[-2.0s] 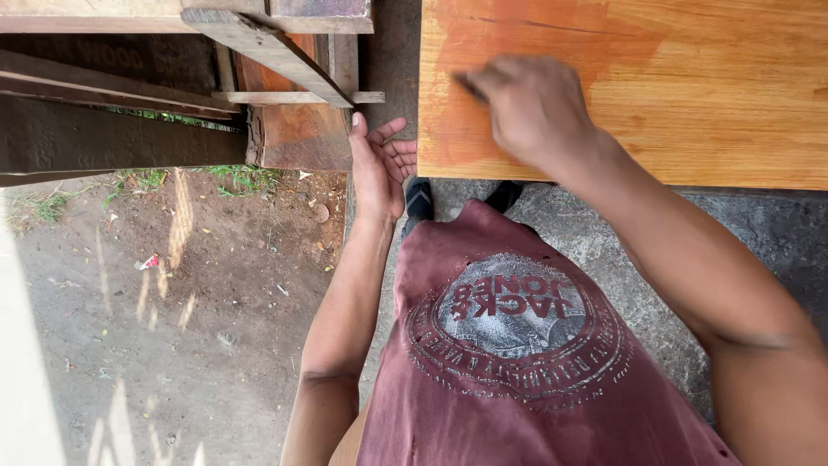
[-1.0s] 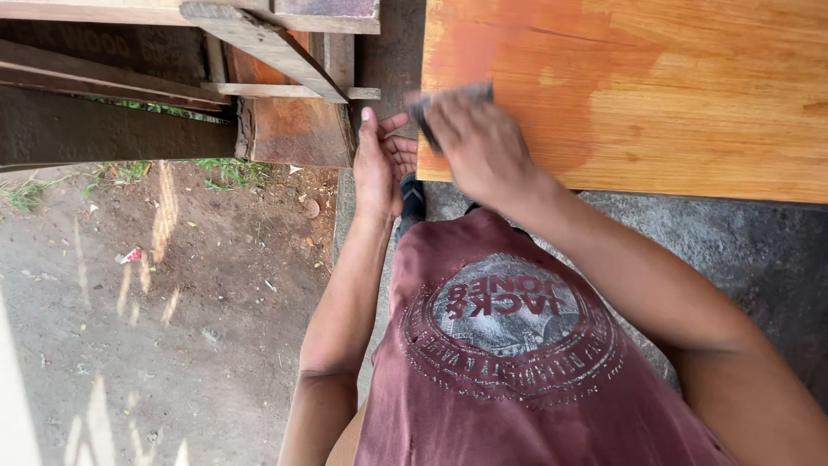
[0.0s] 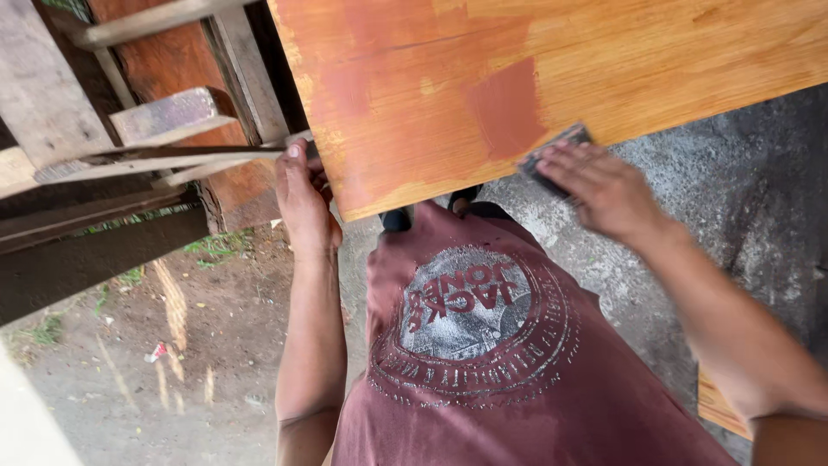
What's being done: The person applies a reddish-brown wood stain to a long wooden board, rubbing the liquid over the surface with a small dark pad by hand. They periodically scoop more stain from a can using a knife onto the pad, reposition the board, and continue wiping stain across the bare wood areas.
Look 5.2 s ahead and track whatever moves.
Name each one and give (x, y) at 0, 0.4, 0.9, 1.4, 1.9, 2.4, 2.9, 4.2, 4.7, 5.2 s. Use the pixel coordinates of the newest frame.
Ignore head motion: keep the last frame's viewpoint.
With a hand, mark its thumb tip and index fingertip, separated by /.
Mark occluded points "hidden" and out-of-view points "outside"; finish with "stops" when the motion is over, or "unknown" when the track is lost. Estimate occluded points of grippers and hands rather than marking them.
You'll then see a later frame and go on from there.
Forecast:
dark square scraper pad: (554, 162) (468, 128) (531, 171) (591, 149) (541, 37) (577, 62) outside outside outside (376, 161)
left hand: (293, 149)/(310, 143) (285, 152)/(308, 139) (284, 154)/(305, 141) (288, 156)/(303, 142) (294, 155)/(300, 145) (294, 155)/(300, 144) (303, 154)/(303, 144) (313, 150)/(306, 142) (307, 153)/(304, 140) (308, 157)/(305, 143)
right hand: (576, 187)/(544, 170) (475, 131)/(453, 116) (547, 178)/(525, 160) (612, 151)/(580, 132) (569, 62)/(547, 46) (601, 69)/(578, 53) outside outside outside (383, 150)/(383, 143)

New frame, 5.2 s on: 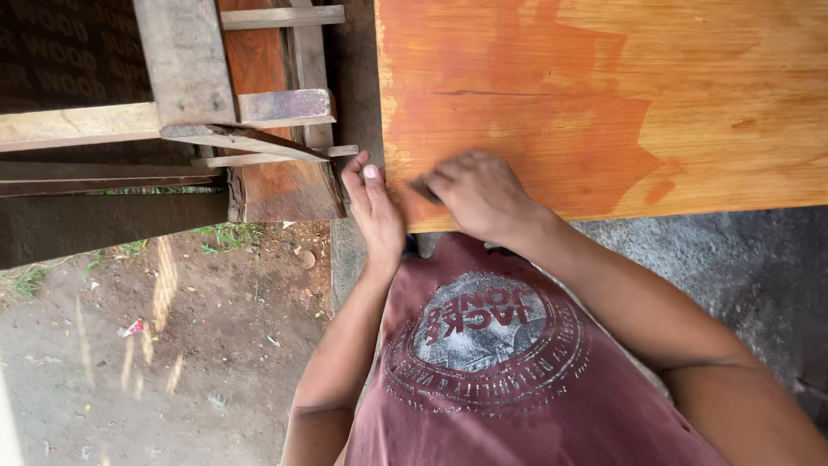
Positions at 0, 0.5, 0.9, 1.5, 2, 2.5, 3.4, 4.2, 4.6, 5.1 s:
dark square scraper pad: (430, 189) (533, 107) (607, 49) (604, 1) (638, 173) (730, 156) (657, 201) (815, 183) (807, 154) outside
left hand: (368, 172)/(365, 158) (367, 173)/(366, 158) (367, 171)/(365, 158) (363, 164)/(363, 153) (336, 163)/(338, 156) (431, 276)/(403, 236) (541, 192)/(537, 204) (766, 199)/(780, 190) (795, 176)/(795, 179) outside

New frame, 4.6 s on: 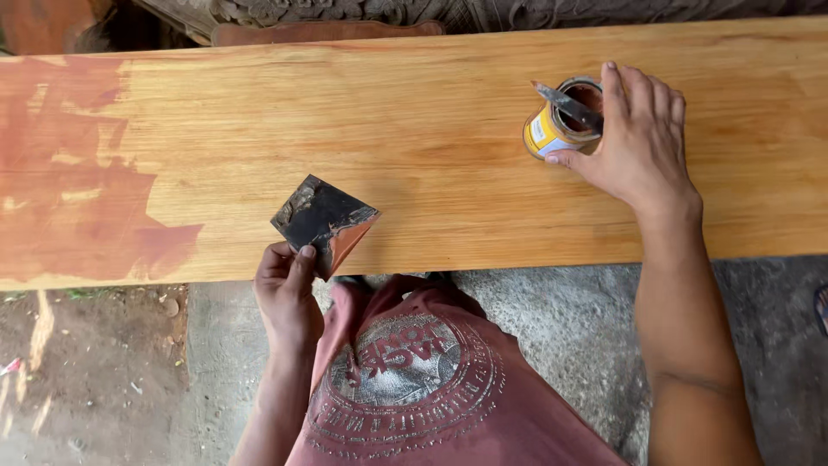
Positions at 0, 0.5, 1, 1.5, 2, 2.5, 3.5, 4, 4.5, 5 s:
dark square scraper pad: (325, 225) (360, 204) (399, 190) (395, 178) (413, 176) (440, 152) (476, 130) (513, 135) (525, 130) (538, 140)
yellow can of wood stain: (564, 120) (524, 168) (545, 167) stops
black-handled knife: (572, 107) (525, 171) (550, 210) (561, 217) (604, 257) (625, 171) (629, 137) (602, 158) (589, 179) (568, 183)
left hand: (307, 248)/(306, 250) (356, 228)/(345, 218) (384, 205)/(387, 196) (378, 195)/(383, 190) (390, 190)/(398, 187) (412, 165)/(423, 164) (459, 145)/(469, 144) (489, 148)/(500, 144) (499, 142)/(513, 141) (508, 149)/(525, 145)
right hand: (548, 162)/(605, 65) (534, 208)/(541, 122) (582, 196)/(588, 151) (580, 254)/(568, 206) (632, 246)/(624, 242) (673, 170)/(653, 156) (668, 122)/(671, 121) (647, 166)/(650, 157) (619, 201)/(618, 186) (576, 217)/(584, 192)

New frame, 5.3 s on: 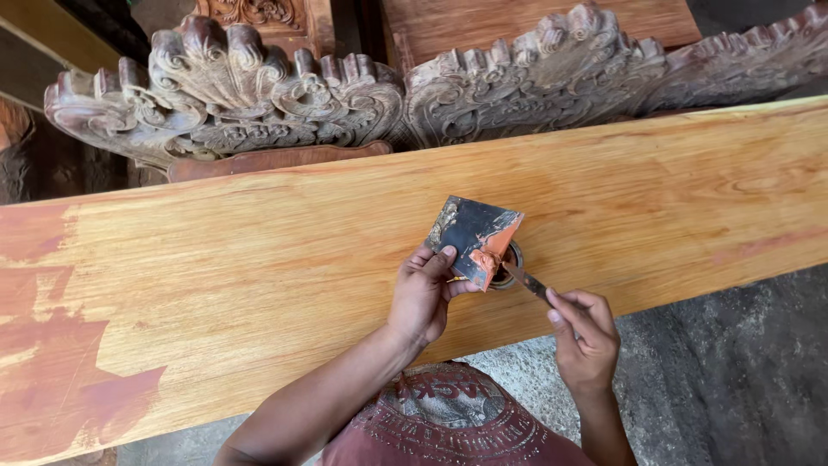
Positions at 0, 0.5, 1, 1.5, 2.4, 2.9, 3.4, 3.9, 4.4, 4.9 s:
dark square scraper pad: (475, 239) (449, 236) (407, 252) (354, 289) (361, 327) (151, 256) (179, 321) (171, 319) (138, 382) (143, 344)
yellow can of wood stain: (505, 265) (505, 265) (505, 265) (486, 268) (496, 232) stops
black-handled knife: (529, 282) (538, 291) (531, 259) (485, 264) (488, 250) hidden hidden hidden hidden hidden
left hand: (451, 248)/(461, 247) (426, 246)/(433, 250) (386, 267)/(395, 270) (331, 309)/(338, 318) (351, 335)/(343, 334) outside outside outside outside outside
right hand: (546, 310)/(549, 289) (554, 315)/(555, 297) (542, 283)/(541, 267) (490, 290)/(493, 242) (361, 341)/(339, 312) (154, 263)/(137, 254) (189, 312)/(165, 304) (173, 297)/(169, 295) (154, 375)/(128, 372) (164, 352)/(138, 348)

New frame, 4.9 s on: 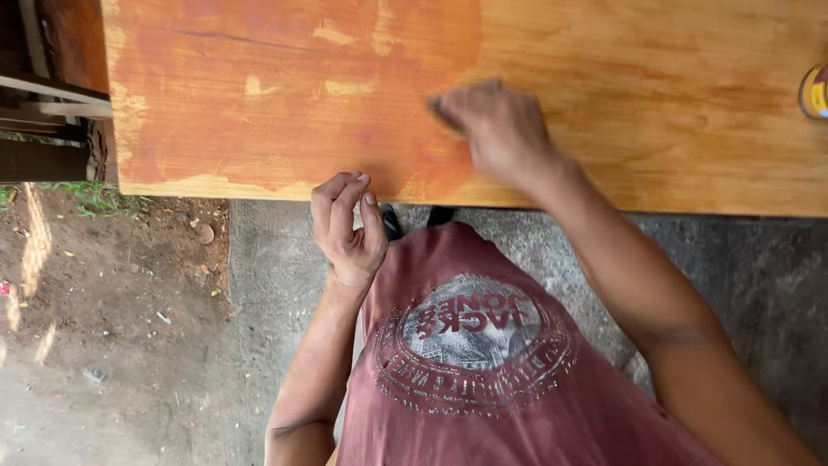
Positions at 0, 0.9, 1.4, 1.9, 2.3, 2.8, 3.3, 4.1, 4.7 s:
dark square scraper pad: (458, 106) (566, 28) outside outside (557, 195) (544, 213) (549, 148) (482, 162) (436, 172)
left hand: (363, 192)/(363, 178) (374, 201)/(375, 187) (393, 191)/(395, 177) (390, 190)/(393, 178) (388, 190)/(391, 177) (377, 209)/(377, 198) (402, 218)/(405, 207) (489, 233)/(486, 223) (378, 220)/(371, 212)
right hand: (477, 121)/(453, 109) (575, 29)/(560, 24) (525, 14)/outside outside (576, 186)/(549, 179) (567, 230)/(535, 222) (555, 154)/(534, 148) (540, 30)/(543, 32) (458, 182)/(435, 167)

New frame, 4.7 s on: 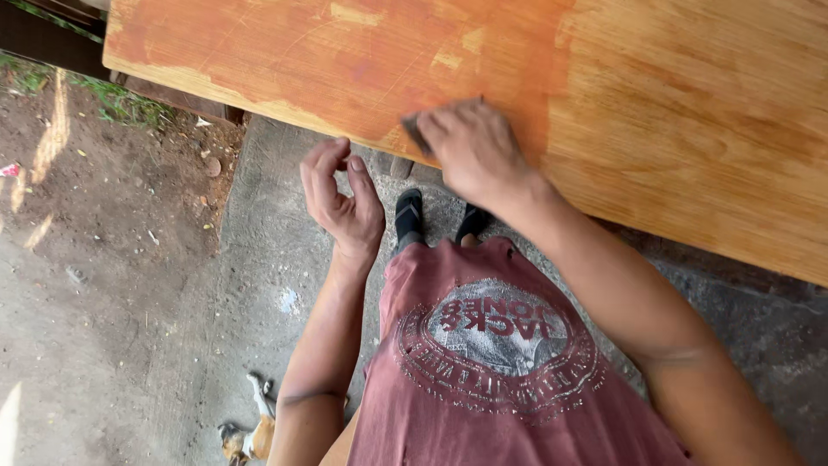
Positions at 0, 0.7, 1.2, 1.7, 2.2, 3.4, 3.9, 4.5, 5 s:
dark square scraper pad: (427, 129) (625, 40) (608, 40) outside (588, 218) (629, 96) (645, 41) (593, 144) (620, 15)
left hand: (351, 156)/(344, 143) (433, 110)/(405, 77) (445, 127)/(404, 93) (438, 126)/(405, 92) (434, 118)/(402, 82) (431, 116)/(406, 84) (434, 111)/(407, 81) (434, 112)/(403, 83) (439, 110)/(414, 76)
right hand: (447, 146)/(428, 124) (636, 62)/(618, 48) (625, 49)/(607, 20) (597, 11)/(583, 0) (599, 228)/(573, 221) (637, 111)/(622, 87) (660, 60)/(644, 43) (604, 160)/(591, 139) (651, 33)/outside

